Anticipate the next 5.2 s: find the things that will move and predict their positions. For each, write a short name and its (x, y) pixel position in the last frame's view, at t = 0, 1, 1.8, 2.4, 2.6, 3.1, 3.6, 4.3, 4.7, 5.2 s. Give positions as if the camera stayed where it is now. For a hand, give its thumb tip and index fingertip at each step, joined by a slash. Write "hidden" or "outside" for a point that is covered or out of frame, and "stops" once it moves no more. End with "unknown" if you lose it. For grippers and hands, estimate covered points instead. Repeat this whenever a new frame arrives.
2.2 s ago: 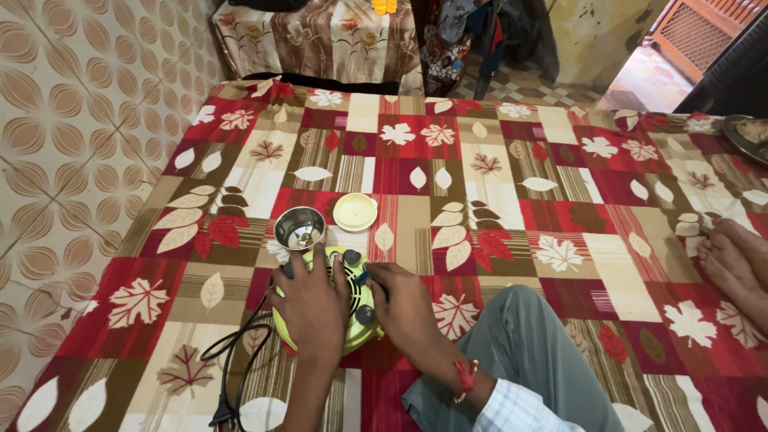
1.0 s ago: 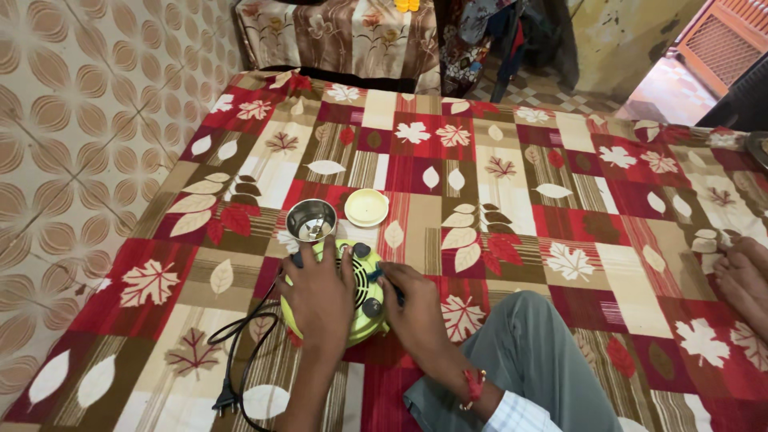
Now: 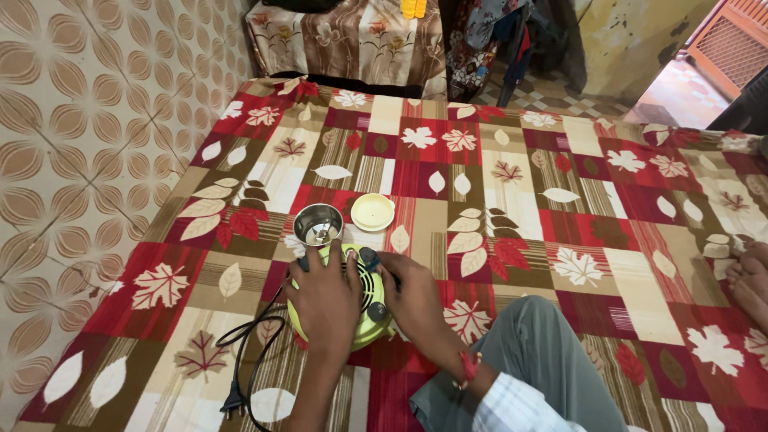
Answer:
blue striped cloth: (377, 264) (378, 284) (381, 280) (381, 282) (380, 285) (377, 279) (385, 294) (386, 283) (388, 281) (390, 279)
left hand: (353, 258)/(333, 241) (353, 257)/(331, 241) (352, 257)/(330, 241) (352, 259)/(332, 242) (353, 259)/(332, 244) (350, 258)/(331, 242) (399, 297)/(381, 277) (400, 297)/(384, 286) (403, 291)/(383, 279) (364, 260)/(338, 232)
right hand: (381, 268)/(379, 254) (390, 291)/(385, 272) (390, 283)/(387, 271) (396, 290)/(388, 270) (395, 295)/(386, 275) (394, 286)/(382, 267) (404, 302)/(390, 280) (405, 288)/(391, 265) (406, 286)/(393, 264) (393, 275)/(393, 259)

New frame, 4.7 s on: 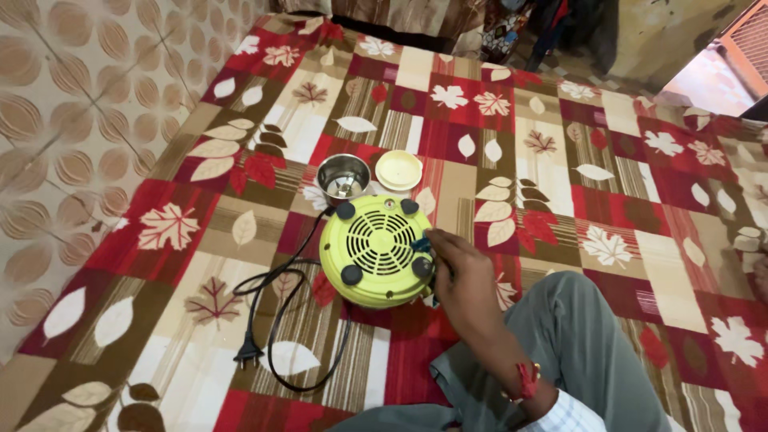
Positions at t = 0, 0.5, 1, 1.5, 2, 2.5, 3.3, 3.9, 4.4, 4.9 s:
blue striped cloth: (422, 246) (424, 244) (425, 256) (426, 260) (426, 229) (415, 220) (424, 240) (435, 249) (429, 252) (431, 256)
left hand: (437, 259)/(416, 244) (399, 221)/(372, 188) (383, 233)/(396, 197) (384, 227)/(400, 199) (388, 237)/(331, 217) (387, 234)/(370, 198) (388, 225)/(369, 192) (388, 226)/(370, 197) (388, 227)/(371, 198) (391, 226)/(376, 200)
right hand: (442, 254)/(429, 228) (428, 241)/(428, 224) (432, 264)/(433, 245) (431, 263)/(433, 250) (430, 229)/(427, 219) (422, 222)/(420, 215) (419, 243)/(418, 223) (425, 253)/(431, 232) (421, 254)/(423, 236) (424, 259)/(426, 242)

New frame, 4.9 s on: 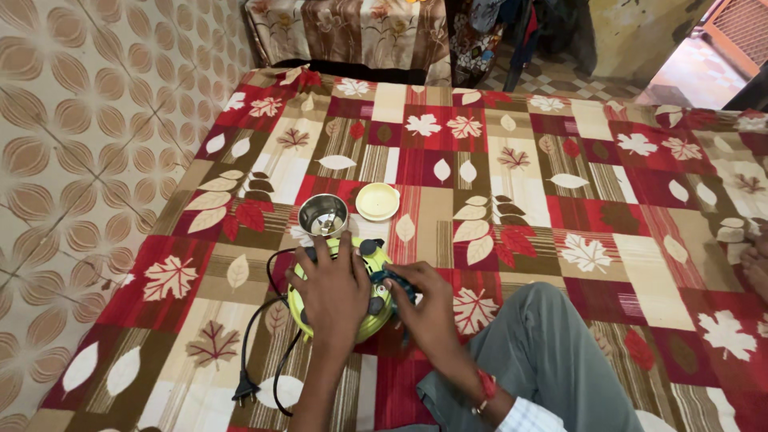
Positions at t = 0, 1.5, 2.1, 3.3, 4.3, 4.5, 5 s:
blue striped cloth: (394, 280) (387, 269) (391, 277) (388, 278) (388, 275) (386, 261) (390, 277)
right hand: (387, 283)/(388, 267) (381, 269)/(382, 254) (385, 277)/(386, 262) (382, 278)/(383, 264) (382, 276)/(384, 261) (377, 258)/(380, 247) (382, 278)/(385, 262)

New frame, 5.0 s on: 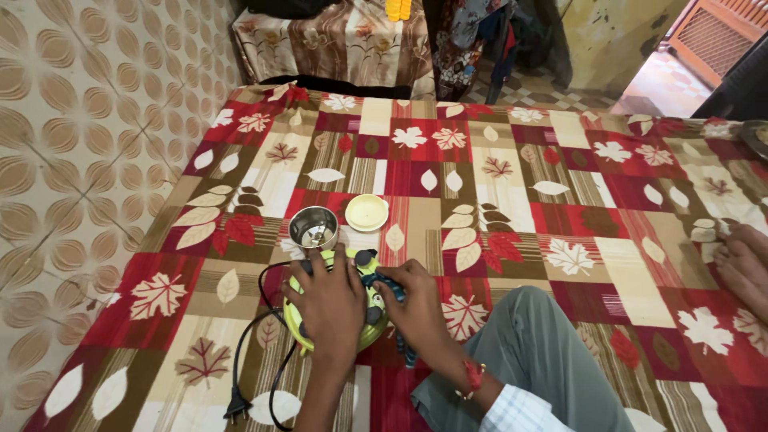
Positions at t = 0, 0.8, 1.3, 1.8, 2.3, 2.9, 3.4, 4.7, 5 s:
blue striped cloth: (385, 284) (379, 269) (381, 271) (382, 272) (381, 270) (382, 272) (387, 283) (387, 281) (384, 271)
right hand: (378, 285)/(380, 269) (370, 269)/(374, 257) (373, 270)/(376, 256) (374, 273)/(377, 258) (373, 270)/(375, 256) (372, 268)/(375, 256) (377, 280)/(381, 267) (376, 282)/(377, 265) (372, 271)/(377, 257)

